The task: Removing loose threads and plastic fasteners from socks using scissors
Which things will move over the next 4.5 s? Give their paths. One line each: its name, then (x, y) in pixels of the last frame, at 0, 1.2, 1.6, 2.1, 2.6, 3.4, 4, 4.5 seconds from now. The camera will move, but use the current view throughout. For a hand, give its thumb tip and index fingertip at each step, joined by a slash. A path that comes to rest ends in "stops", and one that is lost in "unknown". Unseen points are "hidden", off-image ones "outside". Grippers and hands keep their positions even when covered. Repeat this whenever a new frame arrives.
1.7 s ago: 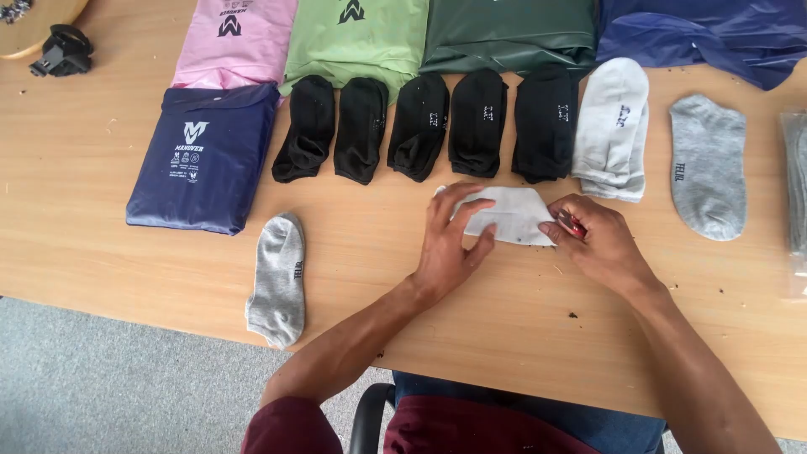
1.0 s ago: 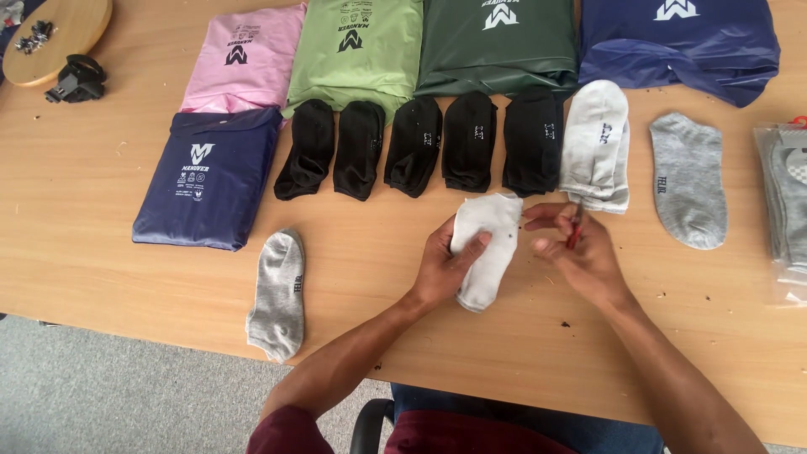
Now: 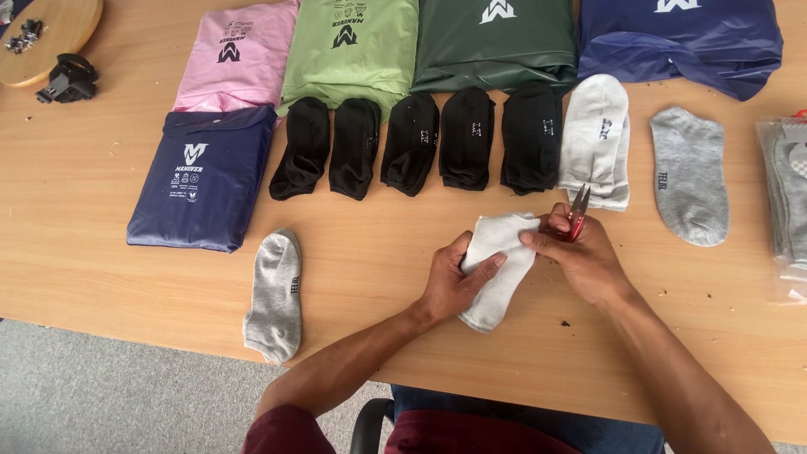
red-handled thread snips: (577, 214) (585, 218) (597, 213) (569, 224) (584, 220) (591, 217) (604, 213) (588, 223)
left hand: (502, 258)/(485, 264) (492, 246)/(481, 246) (492, 260)/(475, 263) (486, 245)/(473, 250) (479, 231)/(474, 238) (486, 246)/(475, 248) (493, 259)/(479, 259) (488, 250)/(479, 246)
right hand: (529, 235)/(565, 235) (533, 233)/(578, 241) (543, 234)/(585, 238) (523, 248)/(553, 253) (539, 239)/(575, 245) (541, 234)/(580, 240) (551, 226)/(586, 235) (538, 235)/(573, 241)

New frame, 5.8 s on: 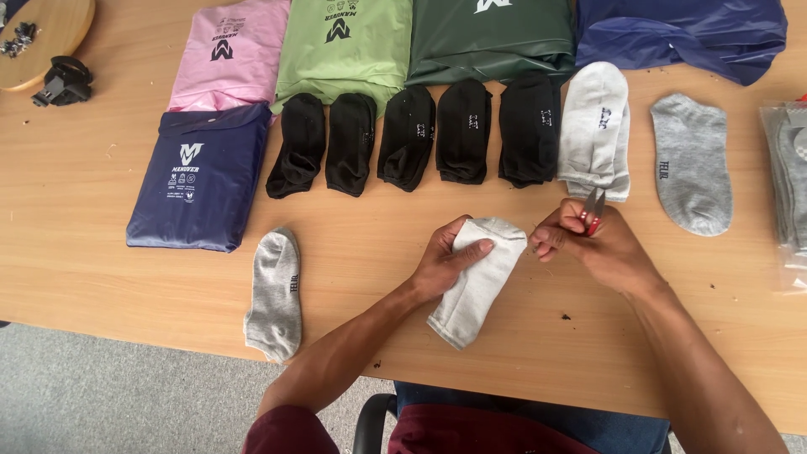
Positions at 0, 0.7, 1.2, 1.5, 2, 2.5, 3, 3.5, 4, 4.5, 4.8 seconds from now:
white ankle sock with dark lettering: (479, 279) (480, 276) (477, 274) (477, 275) (473, 268) (468, 264) (509, 258) (492, 266) (491, 269) (496, 291) (495, 279)
red-handled thread snips: (593, 214) (605, 207) (603, 213) (581, 219) (580, 220) (532, 247) (556, 226) (574, 223) (576, 237) (544, 249) (590, 219)
left hand: (489, 241)/(482, 240) (485, 239)/(478, 239) (481, 236)/(474, 238) (484, 233)/(478, 235) (470, 222)/(475, 223) (488, 215)/(484, 207) (475, 249)/(470, 197) (494, 260)/(488, 261) (486, 254)/(480, 261) (492, 281)/(489, 287) (487, 271)/(481, 279)
right hand: (538, 231)/(581, 236) (556, 217)/(596, 230) (547, 227)/(589, 231) (528, 238)/(567, 244) (546, 221)/(579, 241) (506, 259)/(490, 225) (532, 236)/(533, 257) (525, 233)/(525, 216) (530, 229)/(527, 221) (499, 246)/(495, 250) (559, 210)/(550, 226)

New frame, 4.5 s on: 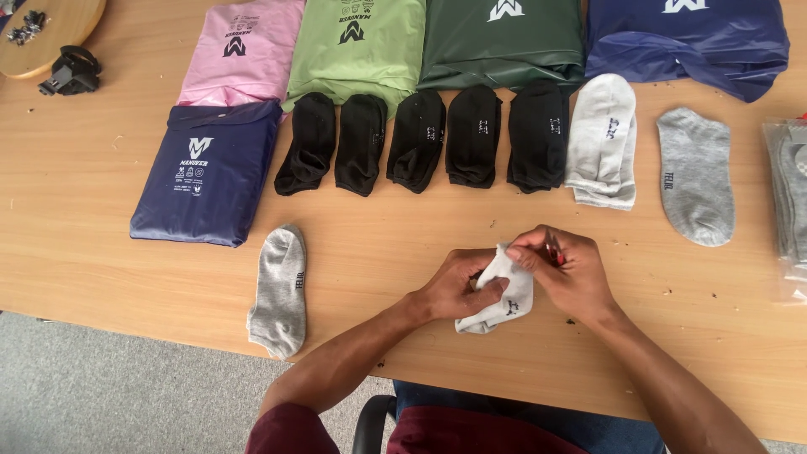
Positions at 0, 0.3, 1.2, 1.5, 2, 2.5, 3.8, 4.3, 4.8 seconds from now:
white ankle sock with dark lettering: (504, 291) (503, 280) (502, 273) (478, 235) (483, 231) (431, 226) (487, 251) stops
red-handled thread snips: (554, 251) (598, 223) (575, 230) (567, 223) (561, 217) (512, 267) (546, 268) (541, 279) (544, 279)
left hand: (500, 281)/(496, 287) (495, 272)/(489, 279) (500, 258)/(498, 259) (458, 208)/(466, 199) (466, 211)/(474, 206) (415, 197)/(434, 192) (489, 250)/(488, 233) (495, 261)/(492, 251) (501, 258)/(499, 252)
right hand: (509, 246)/(505, 251) (567, 214)/(558, 229) (532, 228)/(528, 231) (539, 228)/(533, 220) (548, 212)/(535, 218) (501, 248)/(482, 274) (541, 273)/(548, 257) (527, 277)/(544, 275) (531, 277)/(549, 278)

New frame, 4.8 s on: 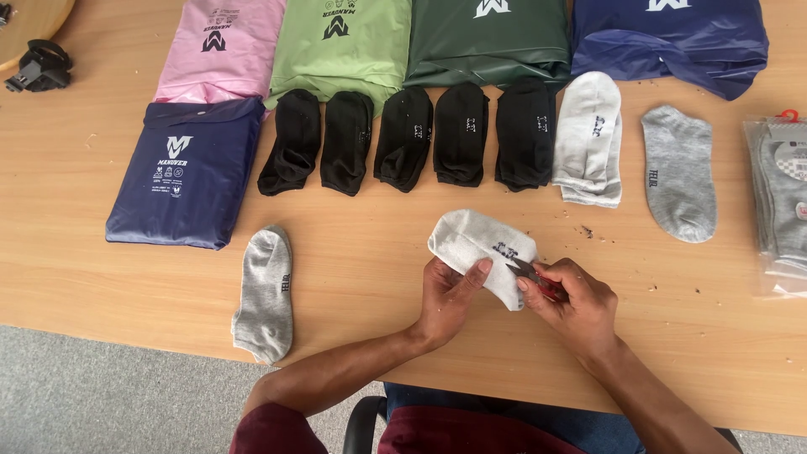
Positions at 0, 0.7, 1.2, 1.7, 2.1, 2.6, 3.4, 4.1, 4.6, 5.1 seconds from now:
left hand: (493, 258)/(491, 252) (497, 263)/(492, 257) (498, 264)/(495, 257) (507, 272)/(502, 268) (506, 274)/(501, 266) (507, 276)/(502, 265) (509, 283)/(504, 267) (508, 283)/(502, 261) stops

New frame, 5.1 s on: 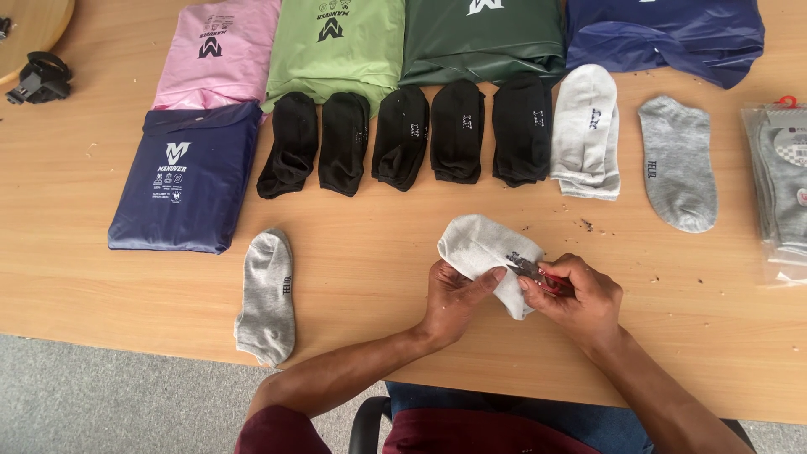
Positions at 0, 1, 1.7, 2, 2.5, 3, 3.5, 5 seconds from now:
red-handled thread snips: (540, 276) (540, 275) (539, 272) (540, 271) (548, 262) (549, 265) stops
left hand: (506, 273)/(500, 255) (508, 273)/(499, 257) (505, 260)/(497, 249) (502, 258)/(499, 246) (500, 257)/(497, 242) (495, 250)/(492, 235) (506, 267)/(503, 251) (507, 266)/(502, 249)

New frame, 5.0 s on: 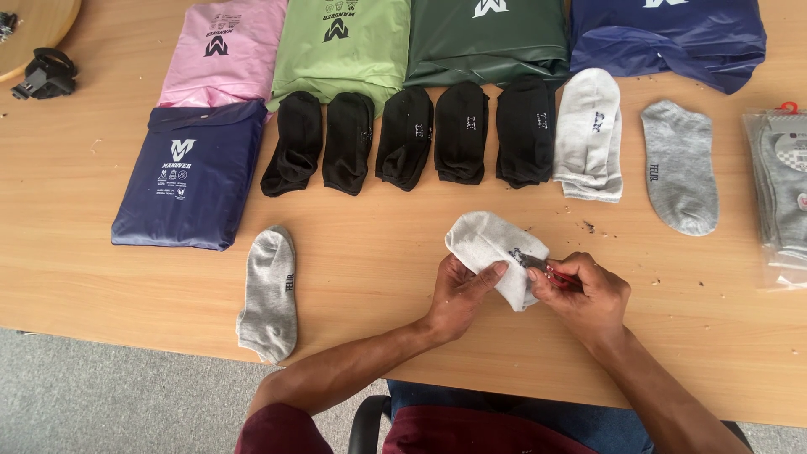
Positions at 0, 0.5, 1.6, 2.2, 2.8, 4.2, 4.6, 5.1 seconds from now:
left hand: (509, 265)/(504, 248) (511, 267)/(507, 250) (501, 249)/(498, 238) stops

